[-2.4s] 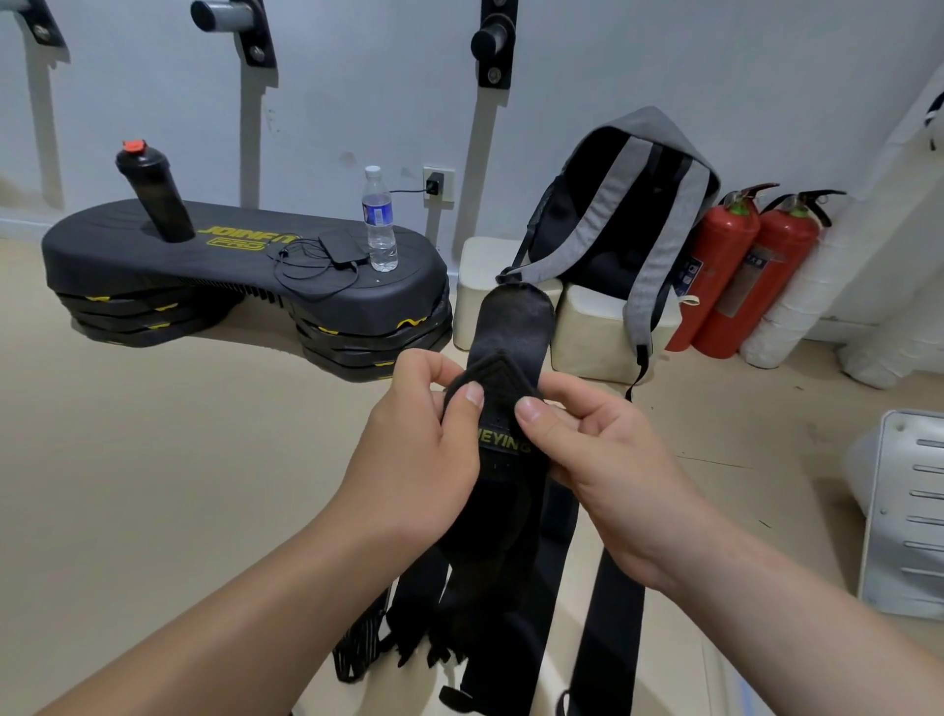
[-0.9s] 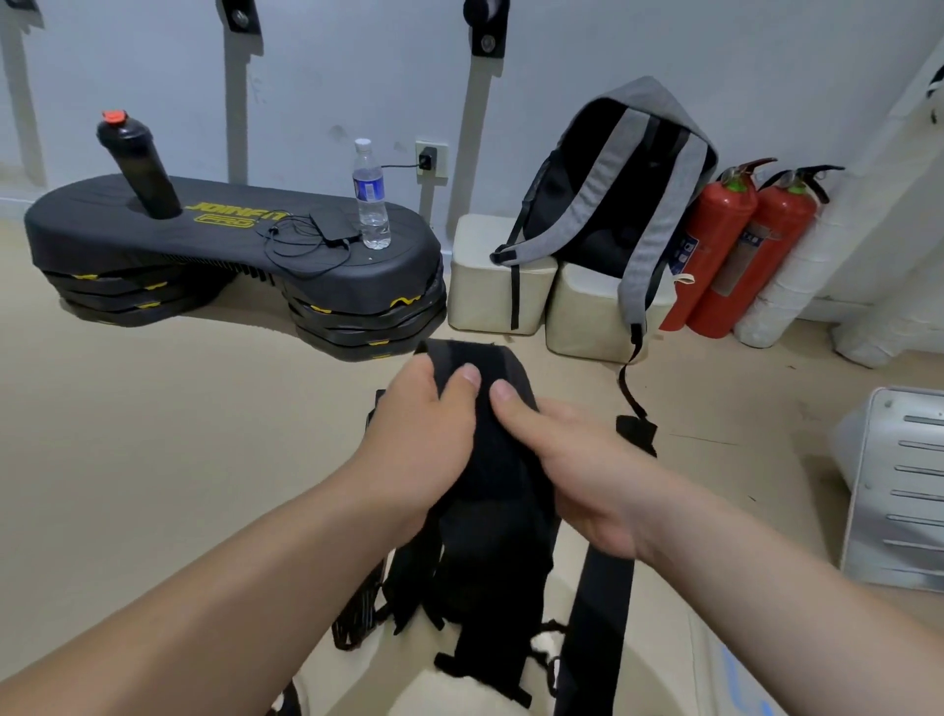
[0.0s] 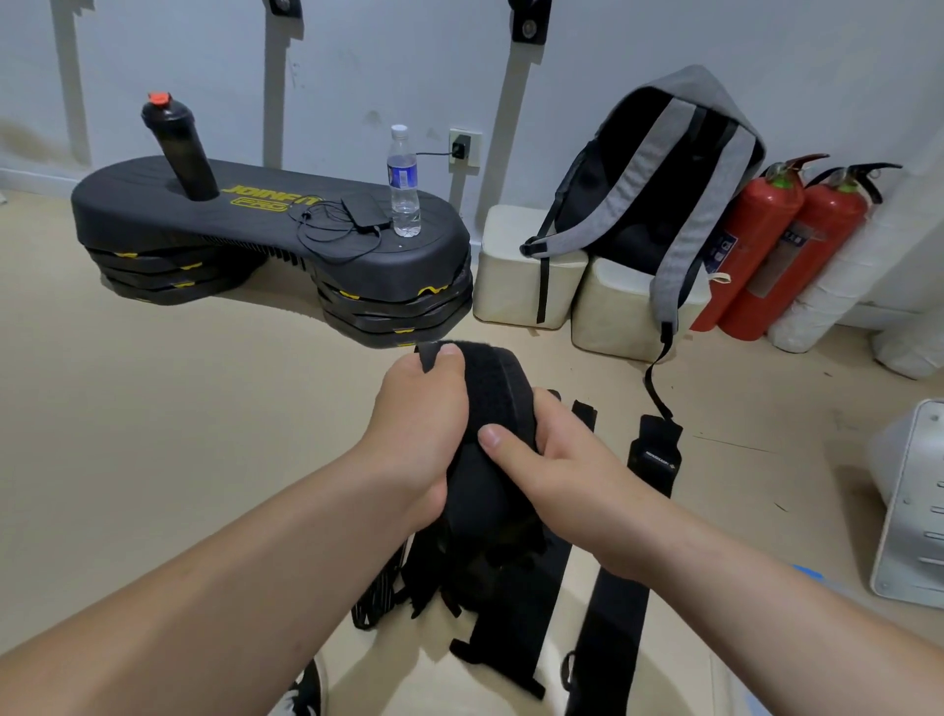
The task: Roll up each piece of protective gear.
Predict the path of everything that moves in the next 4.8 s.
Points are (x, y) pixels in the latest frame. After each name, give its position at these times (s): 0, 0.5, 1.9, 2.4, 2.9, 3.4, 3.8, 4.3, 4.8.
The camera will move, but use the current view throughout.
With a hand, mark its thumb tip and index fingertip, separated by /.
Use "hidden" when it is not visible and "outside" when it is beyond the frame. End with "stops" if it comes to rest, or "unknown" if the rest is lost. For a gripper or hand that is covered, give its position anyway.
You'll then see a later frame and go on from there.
black wrist wrap with yellow logo: (487, 465) (577, 457) (476, 373) (491, 372) (483, 412) (518, 420) (561, 424) (601, 447) (541, 400)
left hand: (453, 347)/(476, 363) (563, 448)/(575, 449) (431, 317)/(440, 309) (464, 327)/(475, 320) (440, 302)/(446, 346) (505, 350)/(500, 367) (496, 400)/(521, 350) (548, 442)/(602, 394) (489, 378)/(524, 368)
right hand: (484, 423)/(476, 397) (608, 351)/(585, 356) (518, 396)/(509, 403) (504, 410)/(489, 357) (492, 379)/(481, 411) (526, 372)/(506, 394) (569, 343)/(543, 374) (597, 337)/(552, 378) (542, 386)/(544, 352)

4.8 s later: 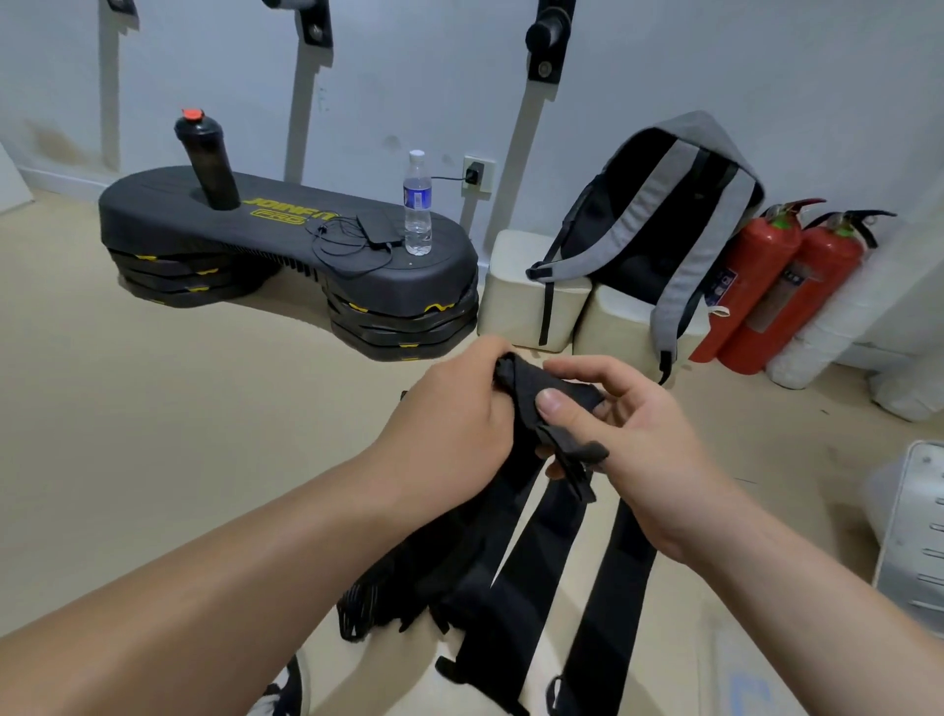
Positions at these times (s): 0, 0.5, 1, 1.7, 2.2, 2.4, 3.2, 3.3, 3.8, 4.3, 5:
black wrist wrap with yellow logo: (538, 413) (538, 423) (534, 431) (503, 407) (526, 428) (526, 427) (523, 433) (525, 427) (541, 432) (535, 433) (524, 429)
left hand: (491, 390)/(524, 382) (527, 398)/(549, 398) (527, 398)/(533, 395) (499, 369)/(491, 380) (511, 375)/(520, 384) (513, 380)/(525, 387) (514, 394)/(523, 397) (514, 388)/(522, 390) (533, 397)/(540, 407) (530, 389)/(543, 408) (517, 374)/(526, 400)
right hand: (540, 400)/(544, 368) (540, 400)/(560, 370) (550, 383)/(538, 383) (508, 437)/(522, 406) (548, 401)/(549, 392) (551, 399)/(560, 353) (542, 408)/(534, 387) (548, 410)/(536, 380) (552, 408)/(548, 395) (550, 413)/(537, 396) (543, 414)/(527, 402)

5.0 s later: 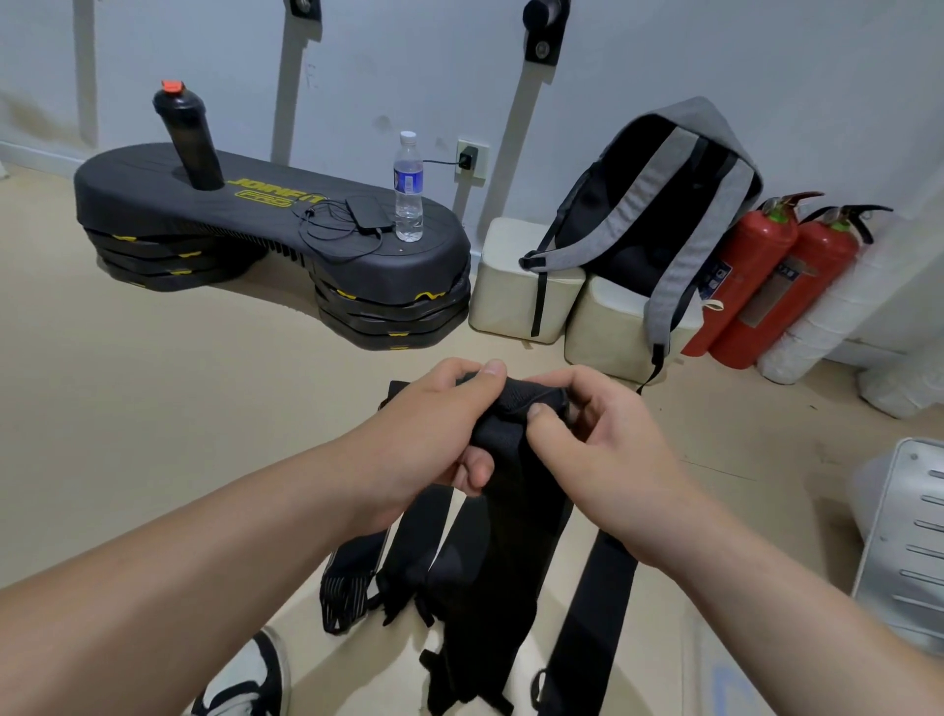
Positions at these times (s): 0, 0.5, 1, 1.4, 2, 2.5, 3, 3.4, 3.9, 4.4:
black wrist wrap with yellow logo: (512, 424) (511, 414) (513, 420) (527, 437) (526, 423) (524, 421) (550, 439) (560, 522) (505, 435) (468, 378)
left hand: (506, 367)/(514, 393) (515, 355)/(531, 393) (500, 376)/(522, 373) (525, 407)/(538, 384) (513, 336)/(526, 362) (502, 338)/(516, 369) (564, 372)/(566, 390) (560, 363)/(590, 444) (532, 377)/(541, 362) (470, 362)/(478, 316)
right hand: (532, 409)/(515, 395) (541, 401)/(514, 369) (516, 399)/(507, 359) (539, 378)/(512, 403) (521, 392)/(528, 361) (516, 388)/(511, 361) (564, 413)/(554, 394) (553, 496)/(545, 458) (516, 441)/(508, 343) (487, 340)/(461, 338)

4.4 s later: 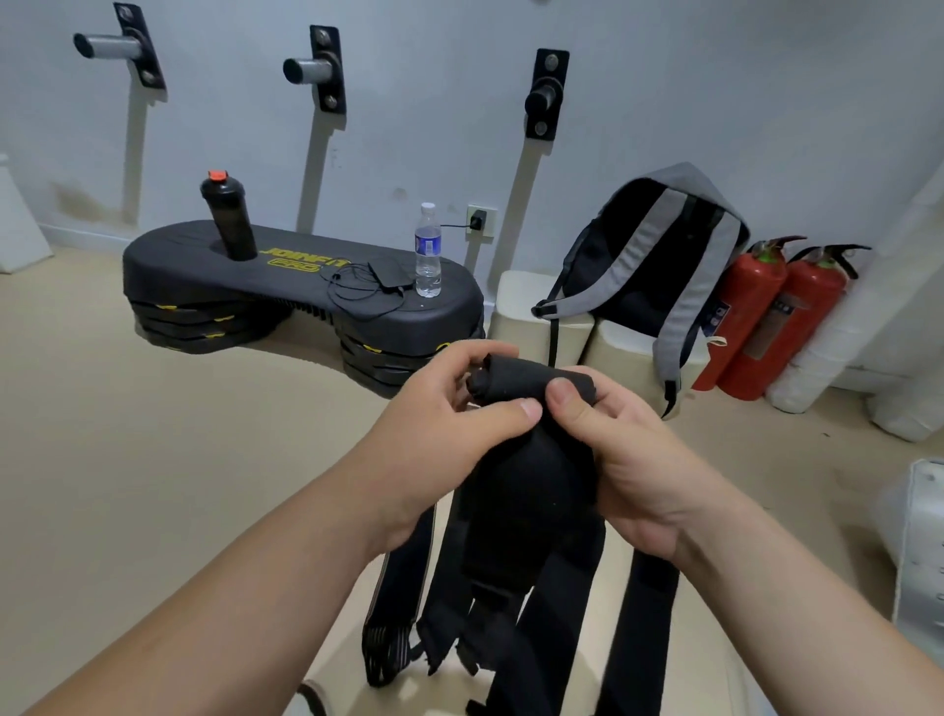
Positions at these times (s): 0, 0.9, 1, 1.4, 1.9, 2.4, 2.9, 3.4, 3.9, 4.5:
left hand: (534, 407)/(536, 369) (499, 337)/(508, 370) (503, 343)/(506, 370) (497, 339)/(523, 379) (507, 355)/(509, 352) (542, 394)/(533, 367) (528, 365)/(520, 385) (525, 365)/(519, 392) (521, 358)/(515, 385) (528, 394)/(513, 360)
right hand: (547, 388)/(518, 387) (532, 385)/(512, 381) (529, 386)/(510, 386) (521, 411)/(521, 386) (555, 364)/(497, 374) (549, 398)/(532, 379) (551, 364)/(499, 379) (533, 387)/(514, 399) (521, 397)/(522, 361) (548, 397)/(516, 390)

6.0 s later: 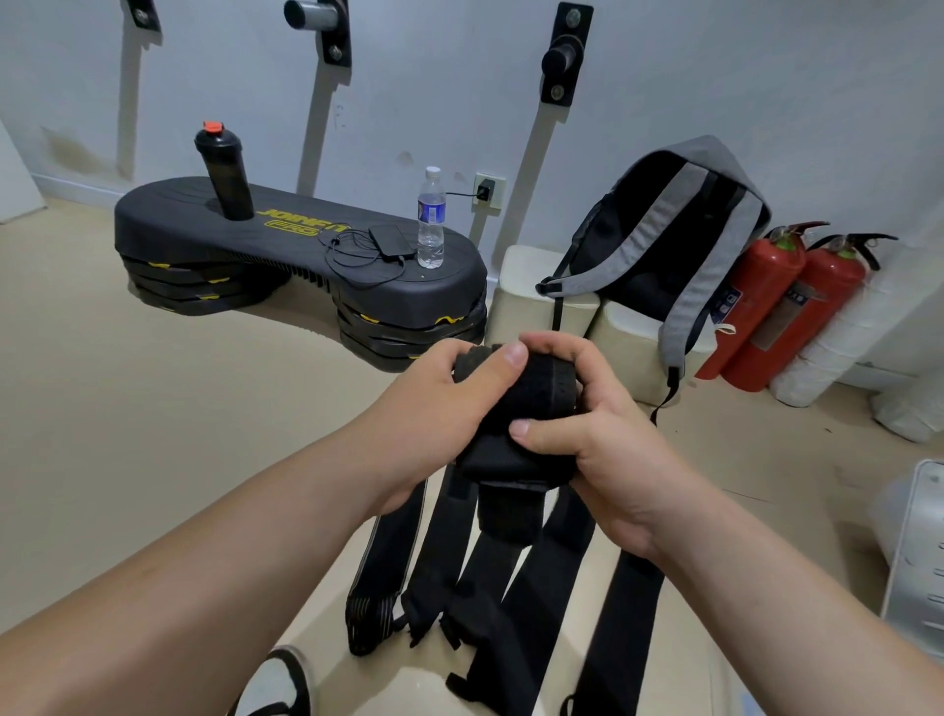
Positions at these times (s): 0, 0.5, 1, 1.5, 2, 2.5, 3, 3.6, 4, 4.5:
black wrist wrap with yellow logo: (519, 406) (525, 404) (522, 411) (560, 388) (558, 388) (542, 397) (549, 407) (672, 452) (687, 482) (499, 478)
left hand: (521, 344)/(509, 365) (526, 359)/(519, 344) (522, 370)/(523, 370) (535, 419)/(535, 437) (530, 399)/(520, 448) (515, 386)/(497, 420) (504, 395)/(521, 423) (643, 446)/(619, 460) (662, 490)/(618, 398) (506, 468)/(500, 433)
right hand: (512, 430)/(515, 345) (530, 367)/(498, 377) (531, 372)/(492, 384) (567, 361)/(536, 371) (561, 371)/(560, 368) (523, 412)/(556, 404) (538, 414)/(557, 413) (632, 447)/(655, 455) (649, 470)/(680, 479) (522, 450)/(514, 485)

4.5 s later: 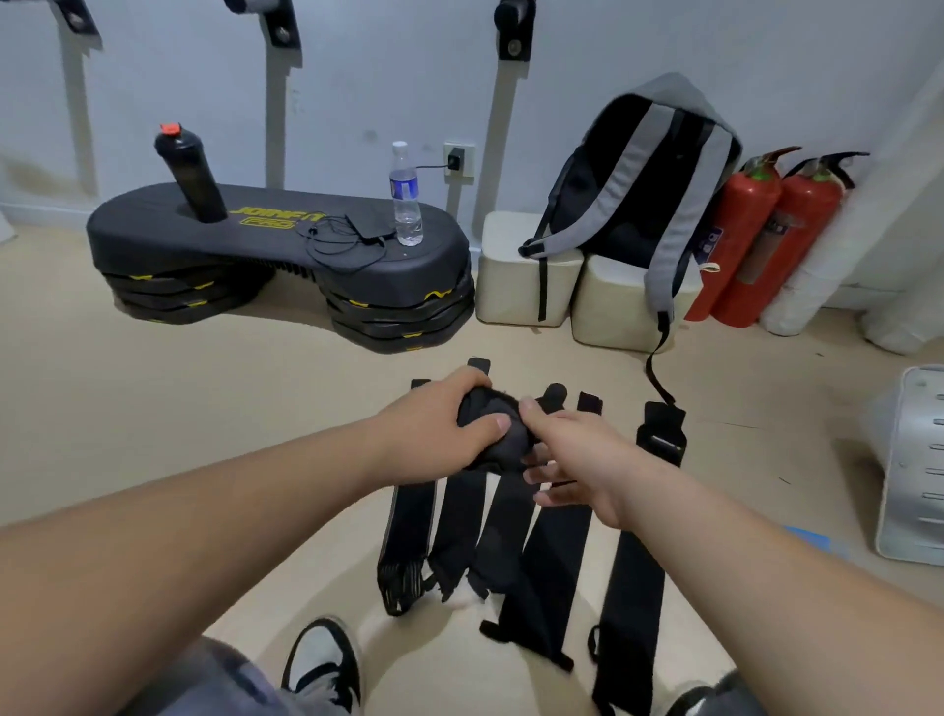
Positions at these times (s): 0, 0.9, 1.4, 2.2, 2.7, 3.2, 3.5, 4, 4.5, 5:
black wrist wrap with yellow logo: (497, 425) (357, 489) (344, 484) stops
black wrist wrap with gray stripes: (409, 520) (409, 520) (409, 520) (426, 484) (570, 407) (651, 438) (609, 413) (586, 397) (584, 401) (593, 403)
left hand: (504, 417)/(495, 387) (353, 506)/(354, 486) (396, 543)/(376, 544) (421, 445)/(417, 452) (588, 318)/(582, 338) (684, 407)/(696, 371) (638, 378)/(642, 342) (617, 340)/(624, 339) (599, 331)/(609, 335) (609, 341)/(635, 329)
right hand: (517, 400)/(515, 434) (427, 497)/(429, 511) (434, 517)/(430, 523) (443, 441)/(446, 468) (591, 320)/(588, 312) (695, 370)/(687, 343) (666, 374)/(662, 330) (643, 345)/(651, 329) (658, 316)/(619, 331) (641, 344)/(638, 326)

